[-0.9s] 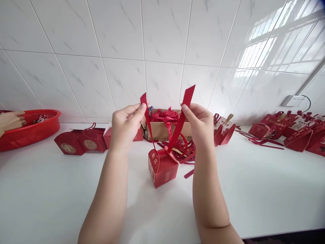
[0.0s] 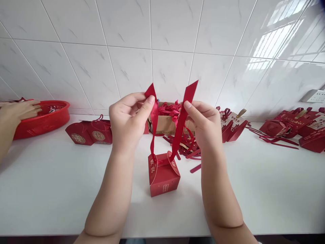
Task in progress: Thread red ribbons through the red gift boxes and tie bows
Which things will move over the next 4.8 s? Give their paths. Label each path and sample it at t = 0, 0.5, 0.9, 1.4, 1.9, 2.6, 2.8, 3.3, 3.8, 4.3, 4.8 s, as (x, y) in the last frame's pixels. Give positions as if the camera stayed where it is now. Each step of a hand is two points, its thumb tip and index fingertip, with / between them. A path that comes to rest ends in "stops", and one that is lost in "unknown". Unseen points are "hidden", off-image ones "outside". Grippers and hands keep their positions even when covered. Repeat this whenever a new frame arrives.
small red gift box: (164, 176) (161, 183) (165, 191) (166, 193) (164, 191) (165, 190) (166, 190) (167, 187) (166, 187) (165, 189) (170, 198)
red satin ribbon: (174, 149) (172, 151) (179, 156) (181, 155) (169, 135) (177, 134) (176, 131) (177, 129) (179, 133) (177, 128) (180, 134)
left hand: (154, 98)/(152, 101) (136, 93)/(133, 96) (152, 98)/(147, 101) (169, 105)/(163, 104) (175, 108)/(164, 93) (183, 121)/(176, 118) (180, 117)/(175, 116) (173, 132)/(175, 132) (179, 130)/(176, 133) (179, 110)/(184, 131) (177, 121)/(173, 136)
right hand: (186, 103)/(182, 107) (187, 106)/(182, 109) (190, 106)/(184, 111) (187, 108)/(177, 113) (172, 119)/(168, 131) (179, 116)/(175, 127) (177, 114)/(175, 130) (179, 116)/(171, 115) (182, 117)/(176, 123) (186, 123)/(177, 130) (197, 135)/(188, 139)

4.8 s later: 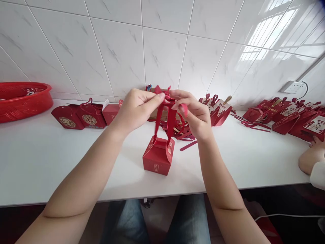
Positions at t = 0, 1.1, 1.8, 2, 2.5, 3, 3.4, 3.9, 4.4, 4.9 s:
small red gift box: (158, 157) (158, 146) (159, 145) (159, 147) stops
red satin ribbon: (168, 106) (159, 135) (159, 136) (159, 138) (159, 138) (160, 137) stops
left hand: (165, 95)/(162, 110) (122, 110)/(121, 119) (155, 135)/(155, 132) (157, 138)/(156, 133) (157, 140)/(157, 136) (154, 136)/(154, 136) (152, 136)/(150, 138) stops
right hand: (181, 107)/(174, 110) (209, 135)/(205, 134) (160, 141)/(159, 127) (162, 143)/(161, 129) (160, 145)/(159, 135) (166, 137)/(166, 138) (169, 136)/(171, 140) (174, 127)/(171, 142) (173, 136)/(173, 148) (175, 135)/(172, 139)

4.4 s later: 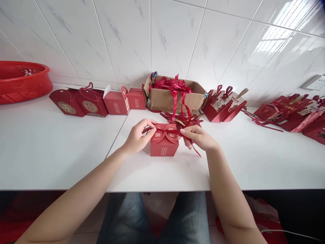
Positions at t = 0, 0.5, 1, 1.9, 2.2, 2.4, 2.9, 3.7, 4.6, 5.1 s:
red satin ribbon: (167, 131) (168, 131) (177, 125) (173, 125) (171, 127) (171, 126) (168, 130) (166, 132) (166, 128) (173, 127)
left hand: (156, 129)/(154, 131) (157, 130)/(155, 132) (176, 129)/(178, 128) (170, 124)/(171, 120) (171, 122)/(169, 123) (170, 119)/(170, 120) (162, 117)/(159, 120) (158, 133)/(153, 136) (168, 137)/(163, 127) (171, 111)/(173, 98)
right hand: (181, 130)/(179, 142) (183, 129)/(179, 133) (192, 123)/(183, 118) (175, 127)/(173, 130) (170, 130)/(169, 128) (169, 130)/(167, 127) (166, 132)/(169, 134) (166, 131)/(164, 132) (167, 131)/(164, 122) (165, 133)/(168, 132)

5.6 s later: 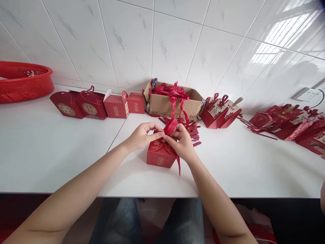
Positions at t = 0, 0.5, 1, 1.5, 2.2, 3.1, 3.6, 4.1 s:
red satin ribbon: (168, 131) (164, 134) (163, 135) (162, 133) (164, 131) (163, 134) (165, 134) (160, 136)
left hand: (166, 134)/(162, 136) (164, 137)/(162, 131) (163, 135)/(160, 129) (162, 134)/(161, 128) (163, 135)/(161, 135) (160, 132)/(160, 133) (162, 130)/(163, 132) (157, 131)/(160, 130)
right hand: (163, 135)/(172, 133) (164, 134)/(172, 133) (161, 138)/(162, 134) (163, 137)/(163, 140) (164, 134)/(161, 136) (177, 132)/(178, 143) (170, 133)/(169, 132) (174, 137)/(163, 137)

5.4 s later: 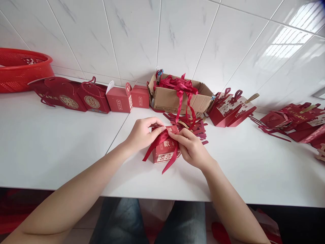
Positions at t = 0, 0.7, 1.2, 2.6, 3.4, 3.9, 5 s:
left hand: (165, 127)/(164, 130) (164, 126)/(164, 129) (164, 125)/(163, 128) (158, 133)/(166, 125) (164, 131)/(166, 132) (162, 131)/(165, 131) (158, 130)/(157, 134)
right hand: (181, 141)/(166, 134) (177, 143)/(163, 136) (175, 143)/(162, 143) (185, 137)/(181, 133) (179, 136)/(173, 132) (182, 135)/(176, 131) (180, 138)/(166, 137)

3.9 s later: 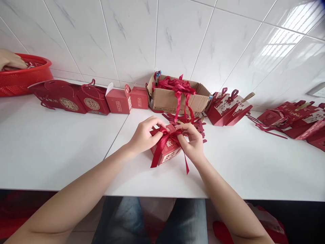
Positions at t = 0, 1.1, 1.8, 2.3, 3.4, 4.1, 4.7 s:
red satin ribbon: (167, 135) (165, 135) (166, 136) (167, 135) (169, 138) (171, 138) (173, 139)
left hand: (162, 131)/(165, 130) (157, 130)/(156, 134) (156, 129)/(155, 134) (158, 129)/(157, 126) (165, 134)/(171, 134) (173, 138)/(172, 137) (171, 139)/(170, 140)
right hand: (180, 134)/(175, 130) (178, 137)/(165, 136) (180, 137)/(167, 136) (181, 136)/(170, 134) (183, 137)/(173, 132) (180, 135)/(174, 134) (183, 138)/(181, 133)

